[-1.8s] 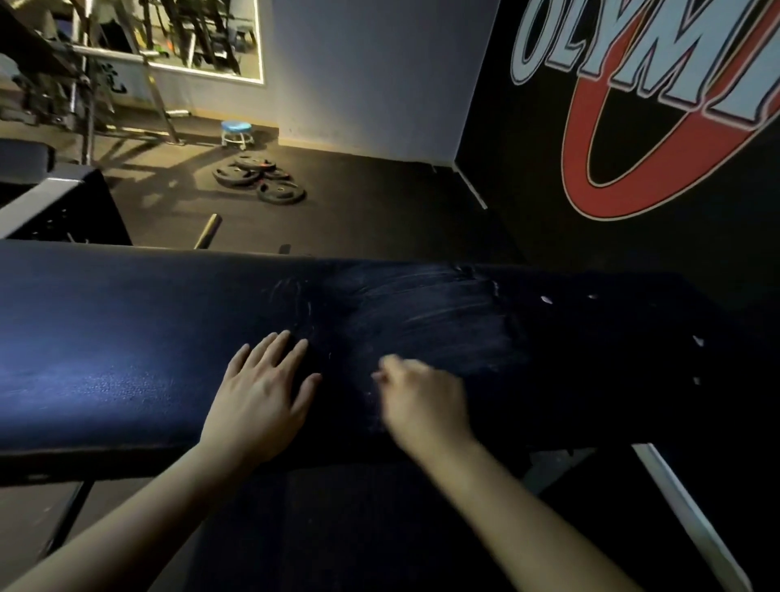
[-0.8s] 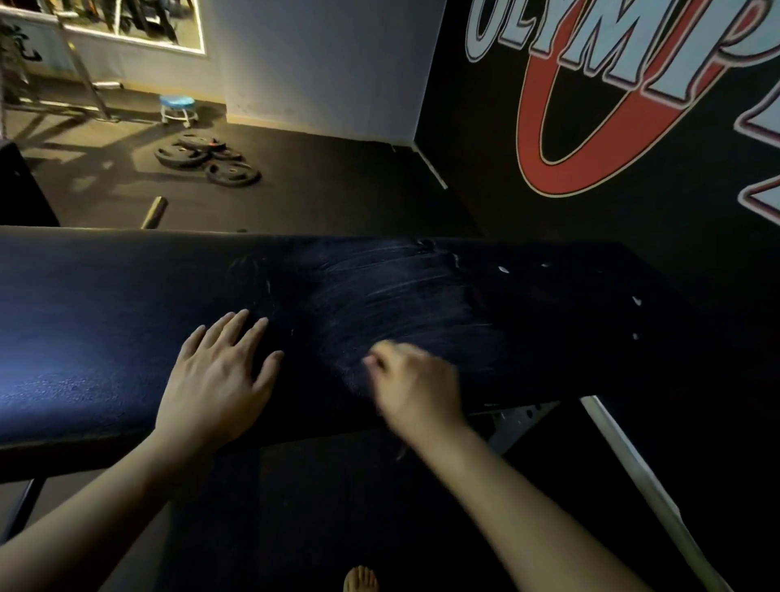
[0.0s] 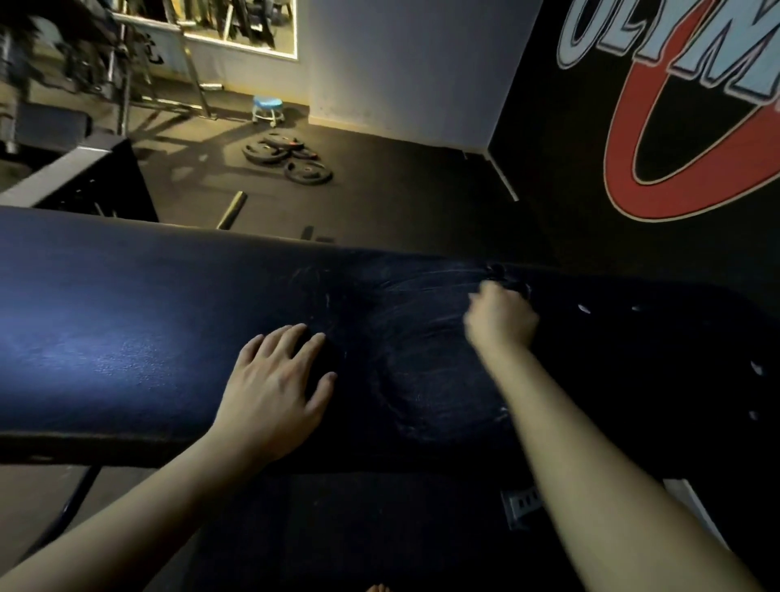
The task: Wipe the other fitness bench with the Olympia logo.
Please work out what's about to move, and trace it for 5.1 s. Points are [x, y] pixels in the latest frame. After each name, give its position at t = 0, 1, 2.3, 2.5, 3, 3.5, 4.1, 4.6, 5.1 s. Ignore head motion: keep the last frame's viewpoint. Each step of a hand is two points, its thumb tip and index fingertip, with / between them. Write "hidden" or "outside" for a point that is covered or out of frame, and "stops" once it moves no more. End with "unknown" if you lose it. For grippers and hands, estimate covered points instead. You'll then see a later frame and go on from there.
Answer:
small dark red cloth: hidden [421, 284] [372, 256] [359, 263] [379, 251] [408, 252] [411, 294] [470, 288] [480, 282]
left hand: [330, 372]/[318, 336] [340, 356]/[323, 321] [343, 355]/[325, 319] [343, 355]/[325, 319] [336, 356]/[315, 326] [341, 363]/[328, 331] [342, 360]/[325, 337] [378, 383]/[361, 355] [413, 365]/[374, 350]
right hand: [474, 295]/[479, 299] [395, 251]/[400, 252] [366, 258]/[380, 247] [363, 269]/[361, 240] [385, 251]/[372, 243] [413, 254]/[400, 244] [419, 301]/[406, 289] [478, 293]/[466, 283] [489, 283]/[471, 280]

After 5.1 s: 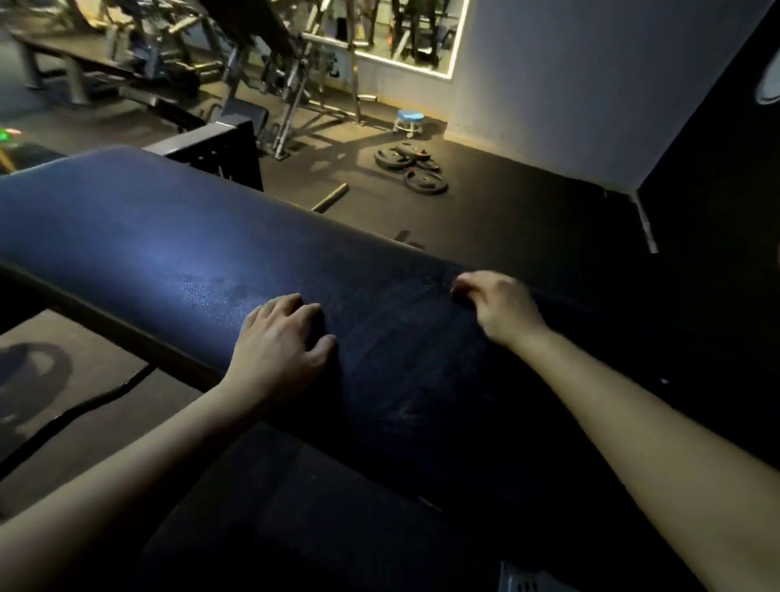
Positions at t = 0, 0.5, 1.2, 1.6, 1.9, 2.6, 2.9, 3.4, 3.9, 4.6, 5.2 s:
small dark red cloth: [461, 289] [461, 308] [442, 303] [520, 294] [453, 426] [542, 355] [521, 458] [631, 450] [610, 454] [606, 471] [594, 453]
left hand: [333, 338]/[318, 318] [340, 336]/[319, 320] [337, 335]/[317, 314] [371, 349]/[339, 333] [395, 370]/[365, 344] [430, 384]/[416, 343] [451, 397]/[442, 385] [509, 419]/[492, 379] [505, 415]/[493, 376] [544, 432]/[542, 389] [543, 430]/[541, 388]
right hand: [469, 292]/[452, 285] [477, 301]/[450, 293] [455, 304]/[435, 292] [527, 291]/[512, 279] [488, 439]/[453, 434] [558, 363]/[534, 348] [537, 478]/[526, 447] [630, 462]/[632, 461] [599, 457]/[622, 443] [610, 484]/[622, 475] [607, 476]/[614, 462]

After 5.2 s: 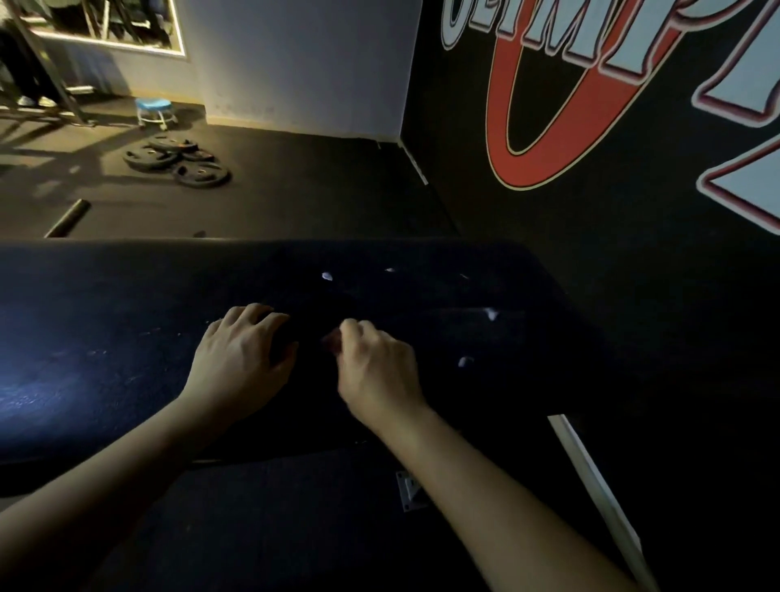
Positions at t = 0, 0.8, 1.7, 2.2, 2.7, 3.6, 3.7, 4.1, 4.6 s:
small dark red cloth: [333, 342] [529, 311] [515, 327] [529, 307] [509, 295] [473, 286] [401, 327] [458, 283] [406, 306]
left hand: [296, 345]/[289, 314] [302, 324]/[291, 297] [302, 323]/[291, 292] [312, 325]/[289, 293] [311, 325]/[290, 292] [310, 323]/[292, 292] [310, 323]/[291, 293] [310, 323]/[292, 291] [396, 315]/[383, 301]
right hand: [347, 353]/[348, 341] [531, 310]/[542, 304] [508, 328]/[521, 330] [523, 308]/[537, 314] [512, 289]/[525, 298] [465, 288]/[477, 294] [399, 328]/[411, 332] [453, 287]/[467, 292] [411, 310]/[407, 294]

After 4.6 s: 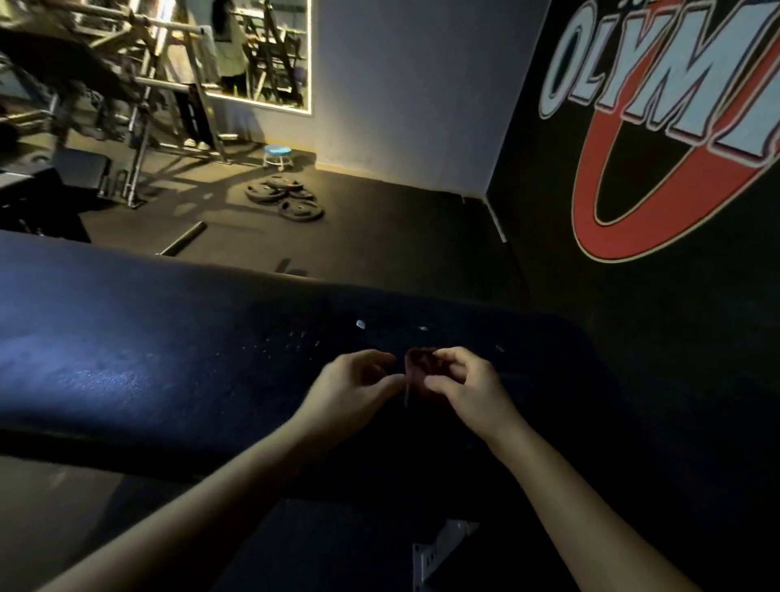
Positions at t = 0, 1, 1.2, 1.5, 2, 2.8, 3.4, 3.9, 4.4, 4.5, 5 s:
small dark red cloth: [422, 370] [424, 319] [380, 332] [430, 304] [427, 308] [372, 300] [459, 298] [486, 302] [492, 302] [501, 321] [517, 318]
left hand: [405, 378]/[399, 361] [424, 325]/[415, 321] [368, 343]/[370, 324] [435, 309]/[436, 303] [429, 314]/[429, 308] [378, 304]/[374, 302] [459, 303]/[459, 295] [487, 308]/[481, 300] [492, 306]/[484, 300] [503, 326]/[496, 319] [517, 322]/[507, 315]
right hand: [425, 375]/[426, 357] [512, 356]/[524, 339] [518, 360]/[526, 337] [517, 355]/[533, 331] [519, 357]/[532, 333] [519, 359]/[530, 334] [565, 370]/[562, 349] stops

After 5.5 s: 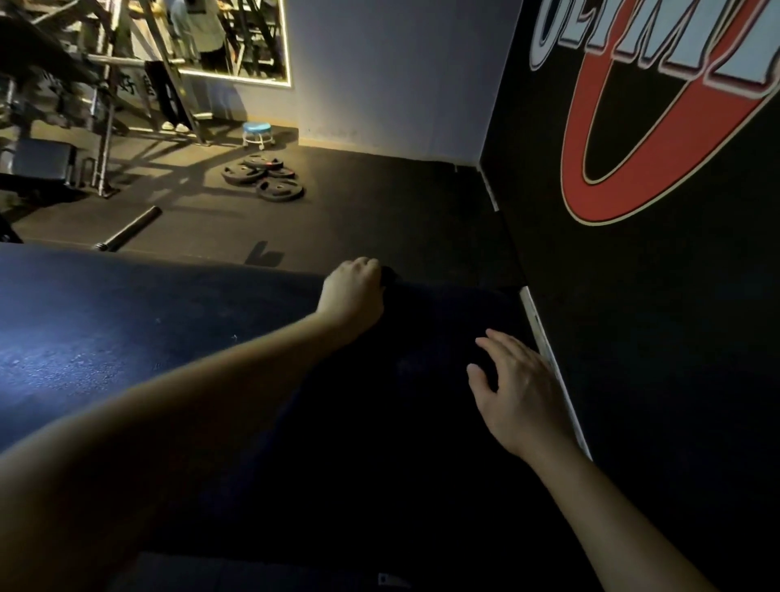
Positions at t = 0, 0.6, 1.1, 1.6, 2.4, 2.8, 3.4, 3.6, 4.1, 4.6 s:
small dark red cloth: [388, 277] [417, 297] [427, 308] [371, 353] [227, 470] [164, 353] [162, 363] [164, 482] [237, 458] [302, 436]
left hand: [382, 281]/[376, 274] [414, 304]/[410, 294] [429, 319]/[425, 308] unknown
right hand: [471, 363]/[476, 335] [505, 356]/[489, 329] [521, 369]/[496, 332] [465, 383]/[459, 354] [386, 388]/[398, 357] [366, 391]/[393, 368] [337, 424]/[354, 404] [346, 430]/[355, 406] [399, 432]/[399, 402] [420, 462]/[430, 435]

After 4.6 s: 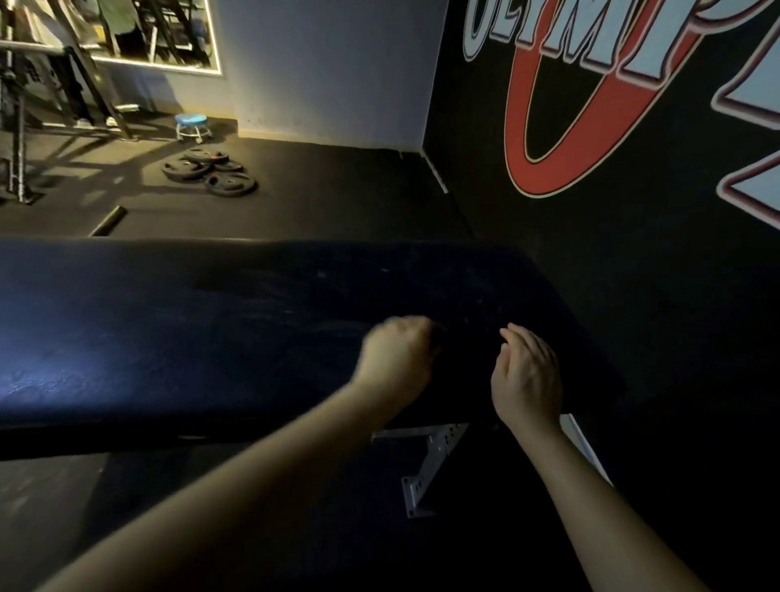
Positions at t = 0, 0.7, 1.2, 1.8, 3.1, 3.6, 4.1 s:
small dark red cloth: [438, 336] [413, 300] [456, 359] [450, 262] [288, 263] [263, 270] [294, 262]
left hand: [437, 340]/[430, 332] [417, 304]/[409, 295] [471, 365]/[462, 359] [453, 268]/[443, 260] [292, 264]/[298, 265] [259, 273]/[266, 264] [294, 269]/[304, 258]
right hand: [507, 348]/[504, 334] [509, 356]/[505, 335] [512, 356]/[504, 336] [529, 333]/[524, 320] [458, 325]/[454, 307] stops

